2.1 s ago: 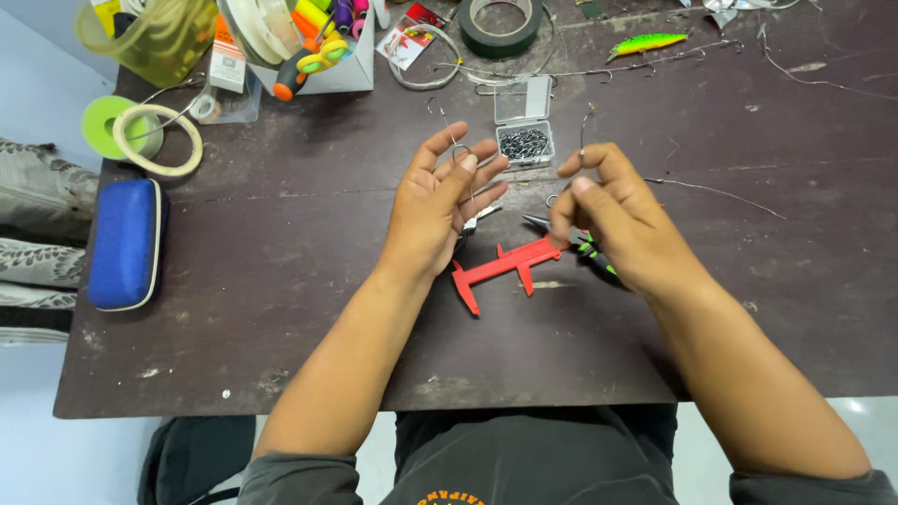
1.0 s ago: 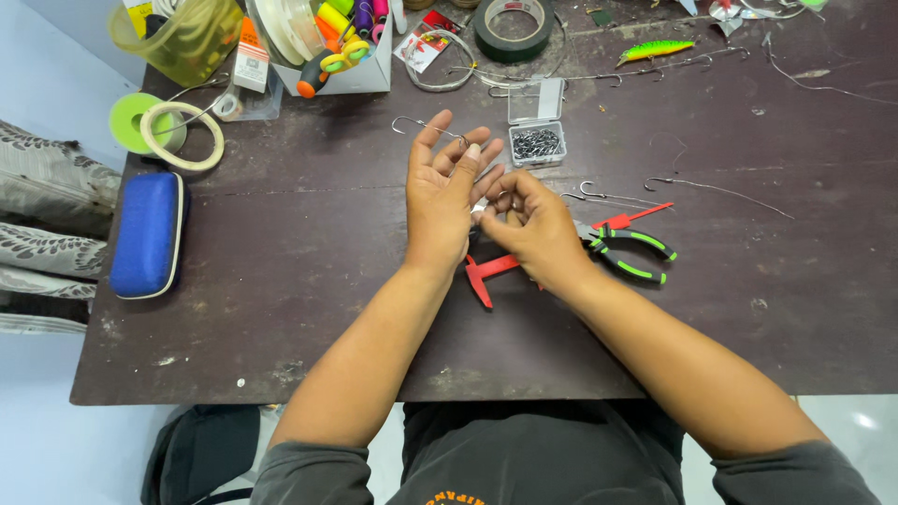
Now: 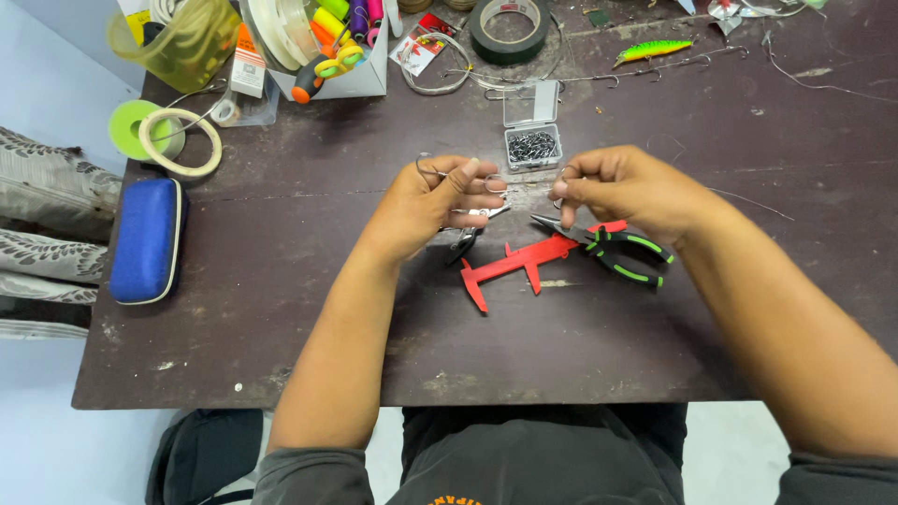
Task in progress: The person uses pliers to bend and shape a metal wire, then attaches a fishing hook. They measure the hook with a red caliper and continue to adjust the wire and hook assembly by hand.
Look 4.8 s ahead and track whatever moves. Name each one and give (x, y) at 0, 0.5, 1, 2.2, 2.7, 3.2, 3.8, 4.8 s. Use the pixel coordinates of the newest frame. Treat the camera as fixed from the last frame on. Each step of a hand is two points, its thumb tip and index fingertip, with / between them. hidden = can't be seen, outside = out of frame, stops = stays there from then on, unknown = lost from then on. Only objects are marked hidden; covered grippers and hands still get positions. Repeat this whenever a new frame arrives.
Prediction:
green and black needle-nose pliers: (608, 247) (608, 247) (608, 247) (608, 247) (608, 247) (608, 247) (590, 229) (600, 292)
fishing hook and wire assembly: (449, 175) (460, 172) (453, 162) (531, 100) (508, 164) (487, 105) (488, 109) (495, 154)
fishing hook with short wire leader: (561, 180) (575, 164) (605, 142) (562, 100) (558, 63) (636, 137) (628, 153) (628, 153)
left hand: (477, 161)/(497, 168) (476, 161)/(500, 167) (467, 154)/(478, 165) (471, 193)/(450, 132) (505, 162)/(504, 158) (483, 113)/(481, 111) (483, 112)/(485, 113) (498, 136)/(502, 136)
right hand: (556, 192)/(554, 196) (589, 164)/(585, 172) (615, 140)/(624, 154) (545, 111)/(544, 113) (548, 72)/(563, 96) (646, 147)/(637, 137) (576, 250)/(576, 225) (538, 274)/(536, 257)

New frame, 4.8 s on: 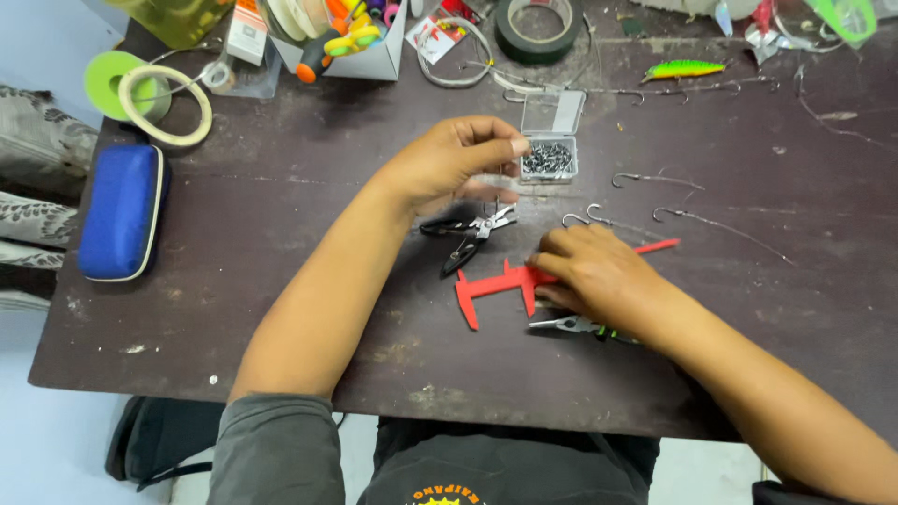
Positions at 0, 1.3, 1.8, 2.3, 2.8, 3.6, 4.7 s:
red plastic caliper: (540, 275) (618, 239) (639, 253) (628, 246) (625, 245) (615, 258) (582, 216)
fishing hook and wire assembly: (516, 166) (567, 222) (578, 202) hidden hidden (532, 230) (515, 215)
left hand: (522, 148)/(526, 147) (575, 231)/(569, 237) (588, 215)/(578, 226) (572, 183)/(578, 121) (487, 220)/(559, 223) (506, 215)/(518, 220) (481, 200)/(500, 205)
right hand: (542, 293)/(541, 274) (602, 262)/(602, 234) (626, 238)/(629, 192) (608, 211)/(615, 236) (594, 246)/(604, 234) (612, 251)/(599, 238) (578, 232)/(572, 198)

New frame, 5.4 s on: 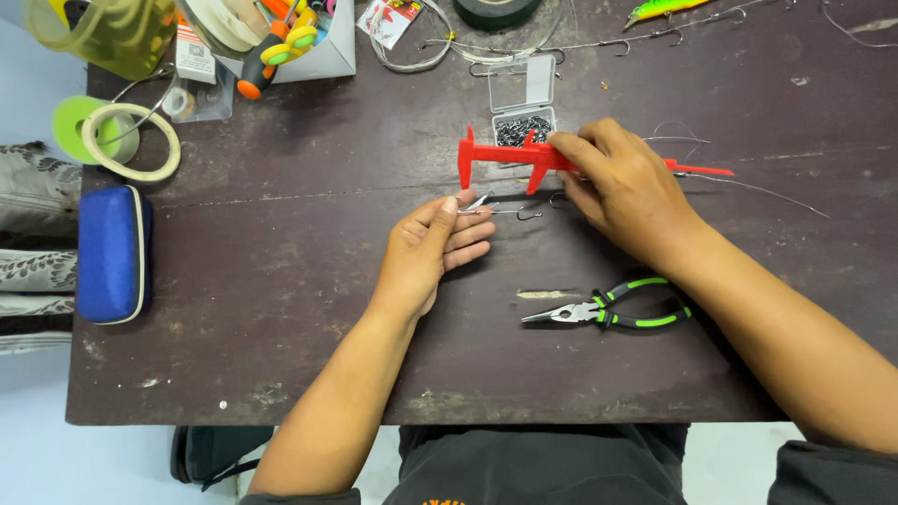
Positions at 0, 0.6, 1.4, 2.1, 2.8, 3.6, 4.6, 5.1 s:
red plastic caliper: (564, 159) (560, 182) (563, 191) (558, 196) (556, 197) (554, 199) (687, 79) (685, 95)
fishing hook and wire assembly: (494, 212) (499, 205) (487, 203) (484, 205) (480, 210) (479, 209) (471, 225) (465, 226)
left hand: (451, 201)/(474, 193) (459, 200)/(473, 188) (443, 197)/(443, 171) (437, 199)/(442, 172) (430, 203)/(445, 180) (430, 202)/(443, 181) (427, 214)/(447, 200) (418, 214)/(439, 200)
right hand: (564, 174)/(551, 138) (565, 199)/(548, 166) (569, 207)/(543, 175) (566, 210)/(540, 179) (565, 213)/(540, 180) (560, 214)/(537, 181) (694, 102)/(681, 67) (688, 112)/(683, 63)

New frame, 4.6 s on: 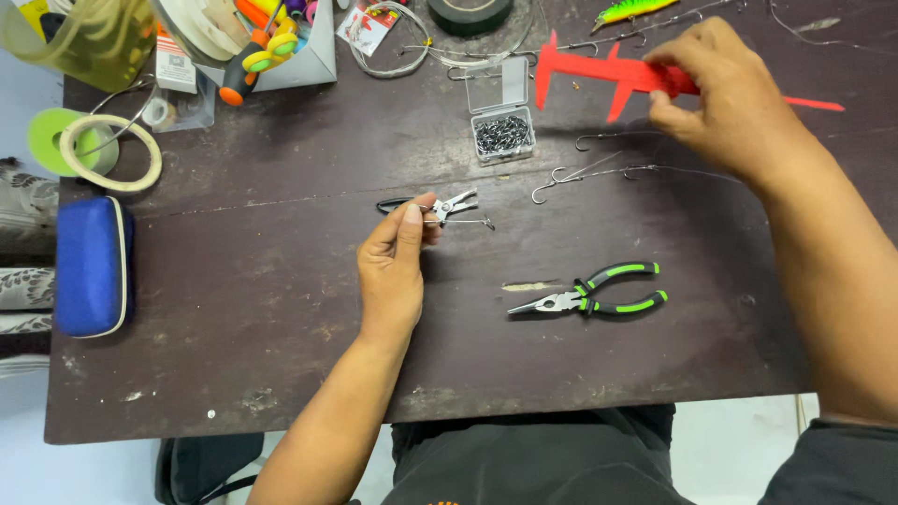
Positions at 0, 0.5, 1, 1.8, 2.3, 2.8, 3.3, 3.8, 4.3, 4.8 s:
fishing hook and wire assembly: (456, 222) (451, 223) (458, 228) (468, 217) (474, 220) (470, 197) (468, 215) (458, 211) (452, 215) (466, 213)
fishing hook with straight wire leader: (582, 168) (582, 168) (569, 176) (545, 188) (521, 233) (582, 173) (557, 204) (528, 207) (538, 198) (592, 210)
left hand: (413, 212)/(432, 199) (405, 212)/(424, 198) (413, 214)/(429, 200) (417, 188)/(441, 174) (431, 188)/(456, 177) (409, 195)/(423, 179) (419, 218)/(462, 216) (470, 215)/(488, 177) (460, 193)/(484, 181) (468, 199)/(497, 199)
right hand: (660, 100)/(647, 67) (657, 110)/(649, 64) (549, 186)/(556, 187) (528, 223)/(509, 186) (512, 237)/(480, 224) (530, 188)/(517, 188) (504, 198)/(501, 210) (470, 211)/(466, 208) (491, 212)/(481, 184) (594, 227)/(593, 209)

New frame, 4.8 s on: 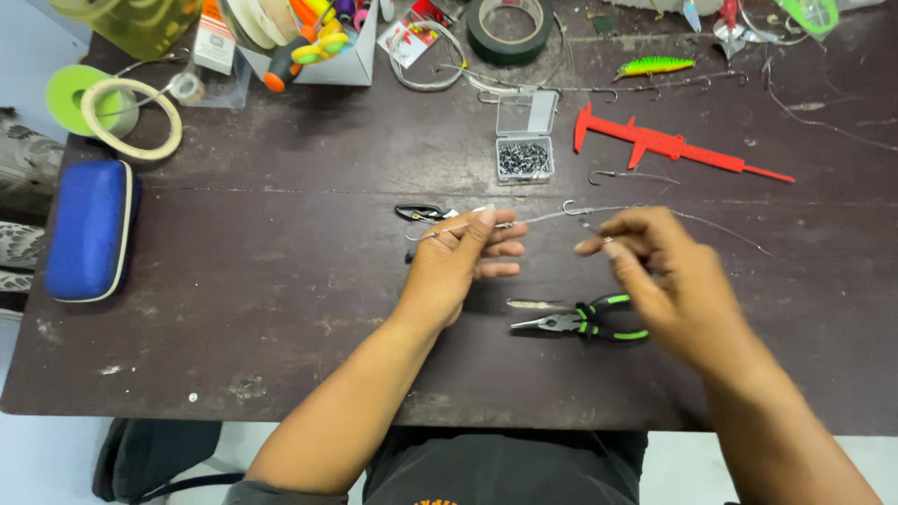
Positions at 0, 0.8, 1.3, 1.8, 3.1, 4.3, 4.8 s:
red plastic caliper: (661, 143) (667, 142) (703, 111) (623, 201) (607, 215) (585, 218) (587, 217)
fishing hook with straight wire leader: (606, 236) (583, 240) (583, 240) (583, 240) (583, 240) (583, 240) hidden
left hand: (490, 211)/(514, 216) (471, 197)/(493, 215) (469, 196)/(492, 214) (473, 202)/(501, 210) (470, 207)/(485, 210) (464, 205)/(480, 187) (462, 207)/(480, 190)
right hand: (607, 251)/(608, 235) (665, 163)/(668, 135) (697, 146)/(705, 101) (615, 219)/(594, 185) (595, 235)/(591, 201) (572, 235)/(568, 208) (565, 232)/(568, 207)

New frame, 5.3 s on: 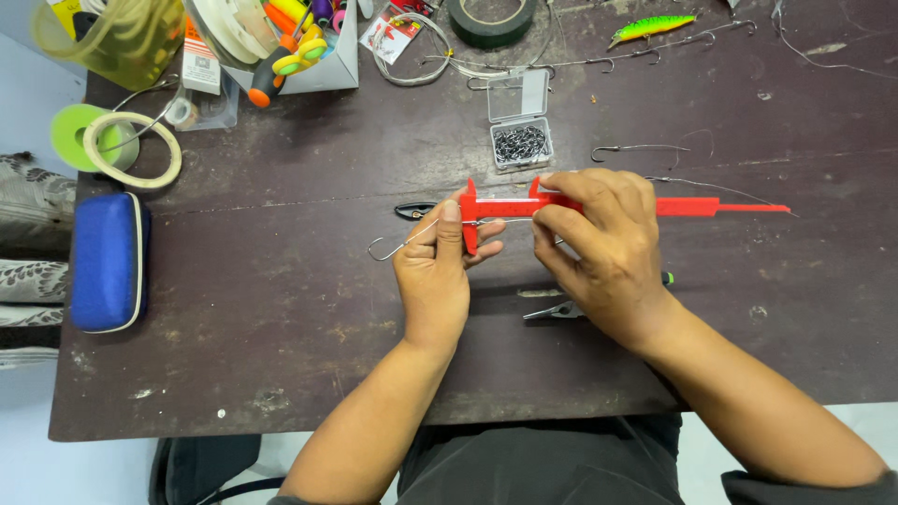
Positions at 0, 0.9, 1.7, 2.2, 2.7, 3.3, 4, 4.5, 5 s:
red plastic caliper: (578, 208) (577, 208) (573, 209) (572, 210) (572, 211) (575, 208) (576, 208) (580, 199) (571, 226)
fishing hook and wire assembly: (463, 222) (464, 224) (464, 221) (463, 219) (463, 220) (467, 220) (467, 220) (506, 207) (504, 199)
left hand: (452, 207)/(473, 192) (452, 209)/(468, 191) (451, 206)/(465, 191) (451, 206)/(466, 194) (452, 205)/(466, 194) (454, 207)/(468, 196) (455, 206)/(470, 194) (499, 218)/(497, 188) (509, 238)/(498, 199)

